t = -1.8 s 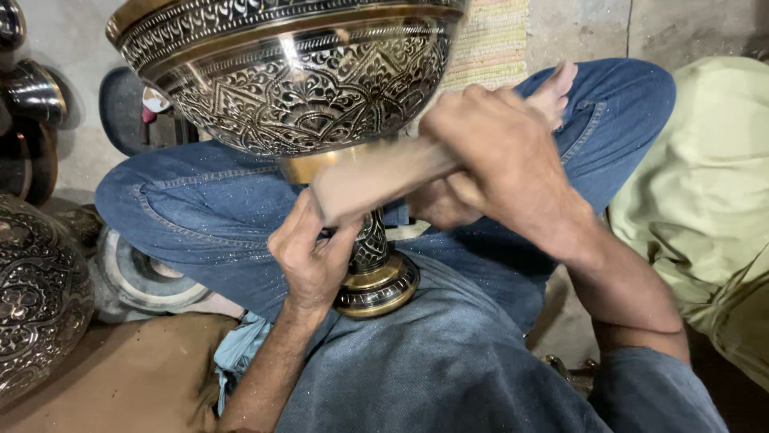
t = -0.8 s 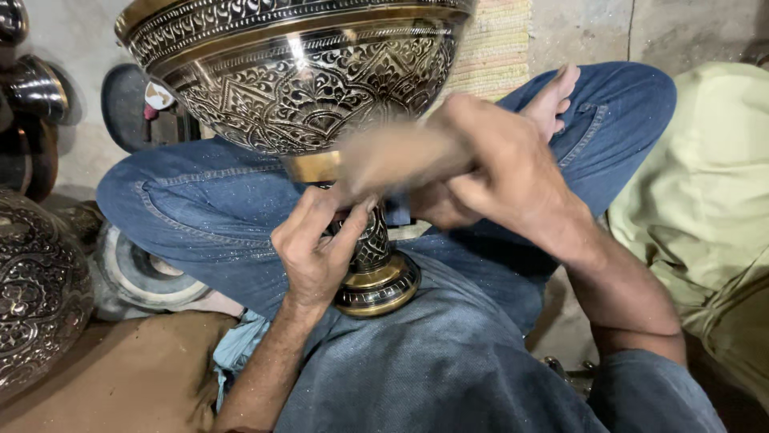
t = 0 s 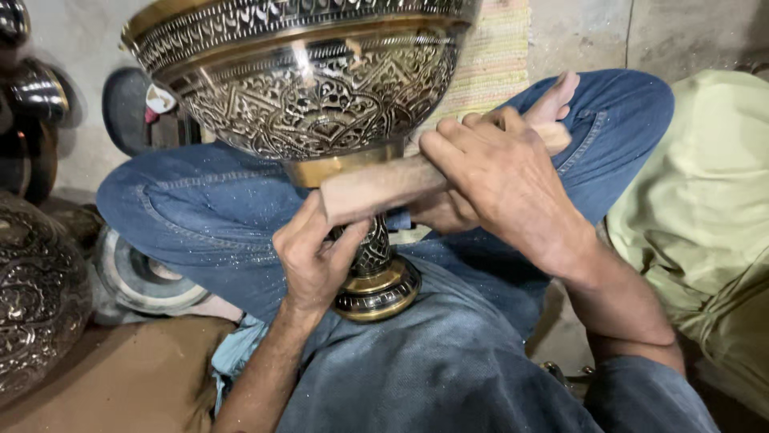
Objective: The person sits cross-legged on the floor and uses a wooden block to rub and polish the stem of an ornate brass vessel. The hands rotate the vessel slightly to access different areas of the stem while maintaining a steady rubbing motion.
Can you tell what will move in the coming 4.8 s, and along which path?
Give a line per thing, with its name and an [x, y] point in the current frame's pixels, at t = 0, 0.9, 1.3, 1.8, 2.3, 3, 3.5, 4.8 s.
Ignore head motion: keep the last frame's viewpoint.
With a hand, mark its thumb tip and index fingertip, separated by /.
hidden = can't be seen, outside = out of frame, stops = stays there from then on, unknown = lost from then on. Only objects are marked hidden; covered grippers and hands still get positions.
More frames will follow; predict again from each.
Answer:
wooden block mallet: [439, 170] [446, 147] [441, 169] [426, 171] [429, 141] [436, 137] [433, 171] [438, 157]
left hand: [369, 212]/[354, 189] [366, 214]/[348, 198] [365, 218]/[347, 199] [362, 219]/[347, 206] [366, 217]/[351, 190] [368, 218]/[354, 196] [366, 219]/[355, 195] [369, 228]/[360, 198]
right hand: [452, 184]/[440, 141] [451, 177]/[439, 124] [450, 182]/[438, 138] [447, 184]/[432, 143] [438, 188]/[439, 143] [440, 194]/[433, 147] [451, 184]/[438, 147] [439, 204]/[439, 166]

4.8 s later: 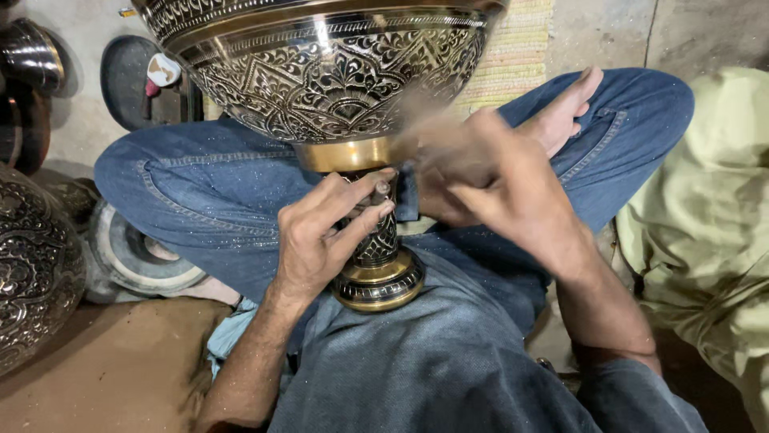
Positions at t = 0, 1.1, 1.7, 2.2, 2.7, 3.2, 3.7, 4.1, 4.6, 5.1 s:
wooden block mallet: [457, 147] [461, 165] [454, 183] [447, 169] [438, 147] [519, 76] [489, 109] [460, 141] [457, 140] [451, 162]
small metal chisel: [380, 191] [380, 192] hidden hidden [359, 188] stops
left hand: [381, 216]/[373, 185] [378, 217]/[375, 184] [371, 217]/[367, 192] [373, 216]/[371, 188] [368, 207]/[354, 174] [366, 211]/[352, 172] [365, 209]/[352, 176] stops
right hand: [453, 195]/[457, 155] [448, 195]/[456, 151] [457, 199]/[461, 157] [462, 197]/[462, 147] [458, 180]/[451, 126] [469, 151]/[464, 120] [462, 168]/[459, 128] [471, 171]/[463, 125] [469, 175]/[470, 132] [459, 178]/[455, 141]

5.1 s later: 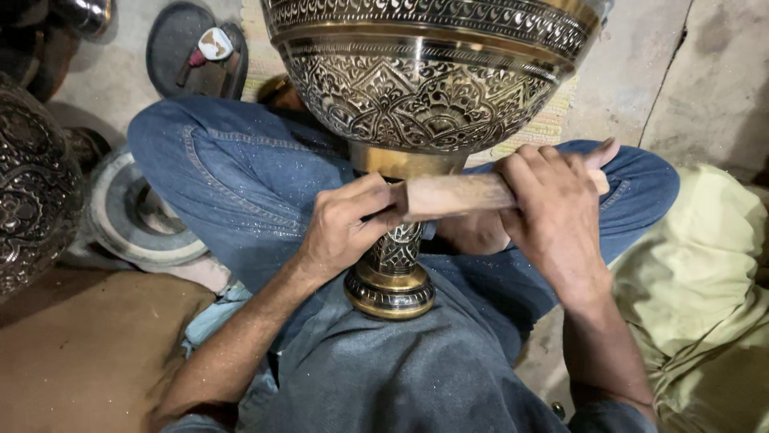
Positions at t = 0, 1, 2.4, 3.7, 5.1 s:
wooden block mallet: [495, 191] [494, 177] [525, 164] [501, 181] [512, 168]
small metal chisel: [411, 191] [403, 193] [407, 184] hidden [345, 146]
left hand: [407, 217]/[405, 188] [401, 208]/[397, 179] [404, 210]/[399, 179] [404, 211]/[412, 175] [351, 161]/[351, 137]
right hand: [498, 207]/[505, 175] [505, 200]/[509, 157] [505, 195]/[507, 154] [505, 188]/[506, 165] [518, 173]/[538, 122]

